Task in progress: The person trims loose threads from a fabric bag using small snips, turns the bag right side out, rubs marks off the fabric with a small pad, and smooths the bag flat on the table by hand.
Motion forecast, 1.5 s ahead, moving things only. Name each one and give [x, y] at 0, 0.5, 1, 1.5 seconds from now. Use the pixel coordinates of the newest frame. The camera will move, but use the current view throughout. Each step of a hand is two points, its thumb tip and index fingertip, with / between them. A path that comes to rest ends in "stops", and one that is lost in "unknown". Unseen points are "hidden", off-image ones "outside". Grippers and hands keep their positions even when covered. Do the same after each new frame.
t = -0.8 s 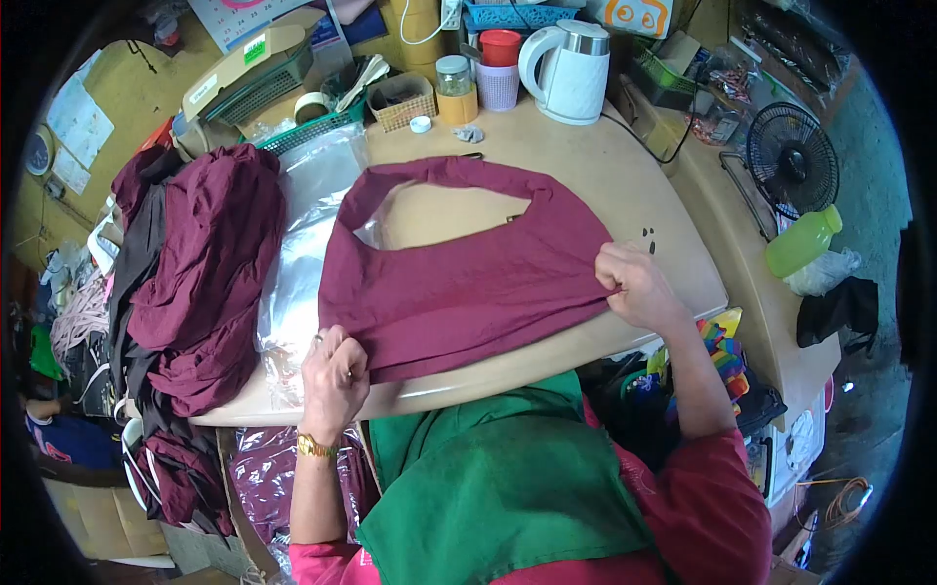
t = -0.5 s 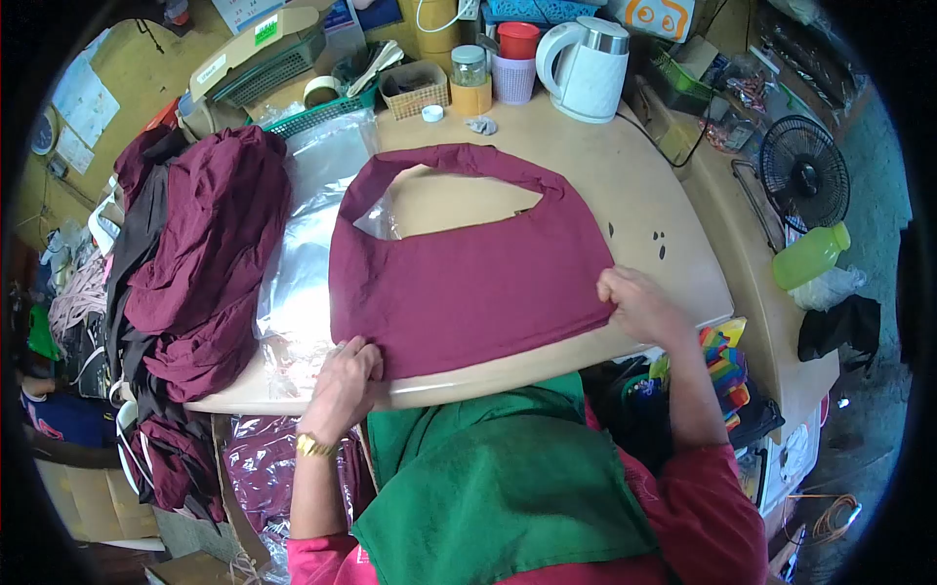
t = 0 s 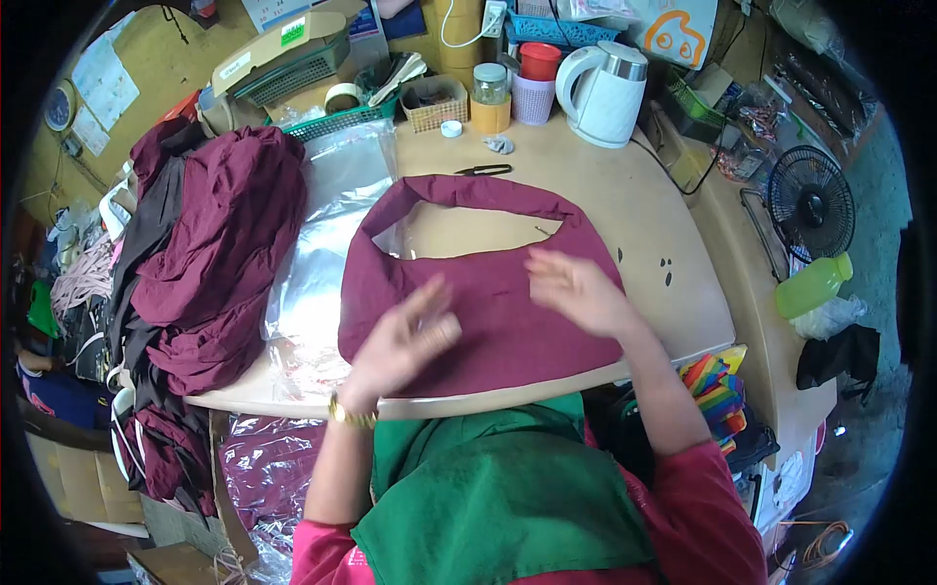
maroon fabric shoulder bag: [483, 312] [474, 291] [472, 288] [485, 287]
left hand: [455, 320]/[449, 285] [325, 224]/[361, 213] [328, 232]/[356, 213] [408, 331]/[422, 298]
right hand: [534, 284]/[526, 257] [602, 181]/[547, 178] [593, 186]/[548, 172] [473, 335]/[469, 280]

